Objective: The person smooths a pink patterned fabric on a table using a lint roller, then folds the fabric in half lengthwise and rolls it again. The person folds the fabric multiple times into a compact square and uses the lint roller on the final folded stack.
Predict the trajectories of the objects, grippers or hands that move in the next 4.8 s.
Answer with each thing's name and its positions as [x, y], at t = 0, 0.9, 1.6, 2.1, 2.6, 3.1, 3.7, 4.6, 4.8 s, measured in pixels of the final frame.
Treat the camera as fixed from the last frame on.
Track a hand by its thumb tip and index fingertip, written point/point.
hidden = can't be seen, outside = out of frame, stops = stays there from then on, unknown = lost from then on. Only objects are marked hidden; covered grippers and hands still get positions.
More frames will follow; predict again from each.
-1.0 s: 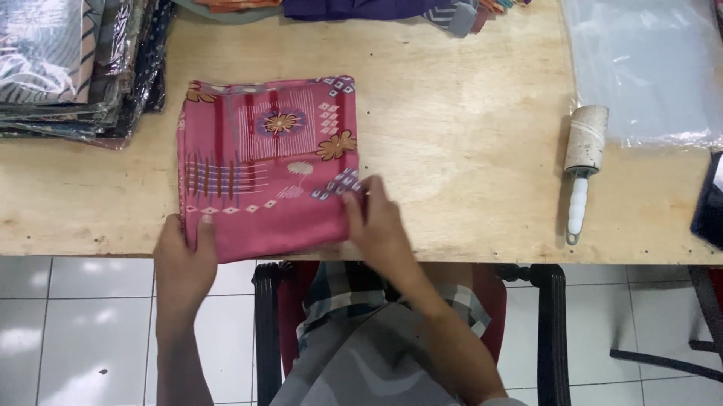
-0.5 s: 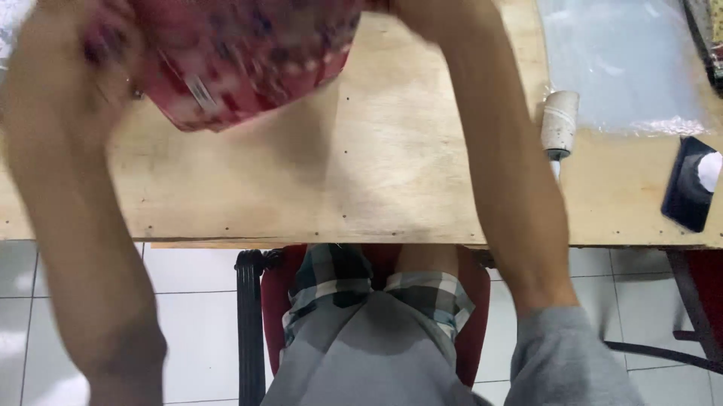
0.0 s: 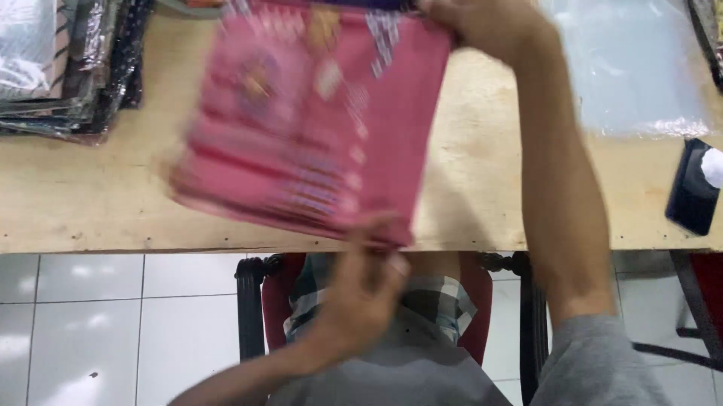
pink patterned fabric: [311, 122] [358, 171] [401, 23] [382, 139] stops
white lint roller: [561, 152] [561, 152] [561, 152] [557, 156] [549, 148] [445, 169] [433, 194] [506, 143] [464, 150]
left hand: [401, 262]/[400, 219] [303, 204]/[291, 213] unknown
right hand: [420, 1]/[428, 9] [429, 199]/[436, 206] [509, 22]/outside [532, 208]/[567, 206] [537, 179]/[553, 186] [453, 184]/[466, 182] [444, 205]/[460, 212] [503, 162]/[520, 172] [471, 165]/[482, 166]

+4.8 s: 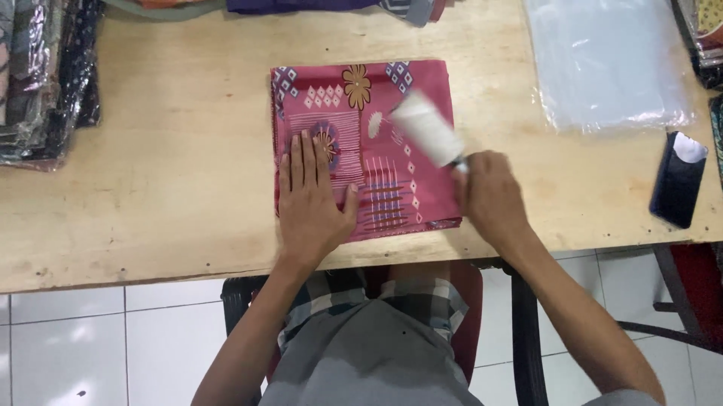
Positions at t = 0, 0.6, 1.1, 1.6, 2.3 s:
white lint roller: [450, 153] [461, 57] [461, 140] [411, 148] [429, 205]
left hand: [354, 188]/[320, 139] [356, 186]/[316, 139] [342, 178]/[310, 134] [337, 179]/[308, 134] [327, 186]/[309, 142]
right hand: [457, 169]/[468, 168] [467, 78]/[482, 86] [457, 154]/[475, 166] [404, 165]/[423, 177] [425, 221]/[439, 235]

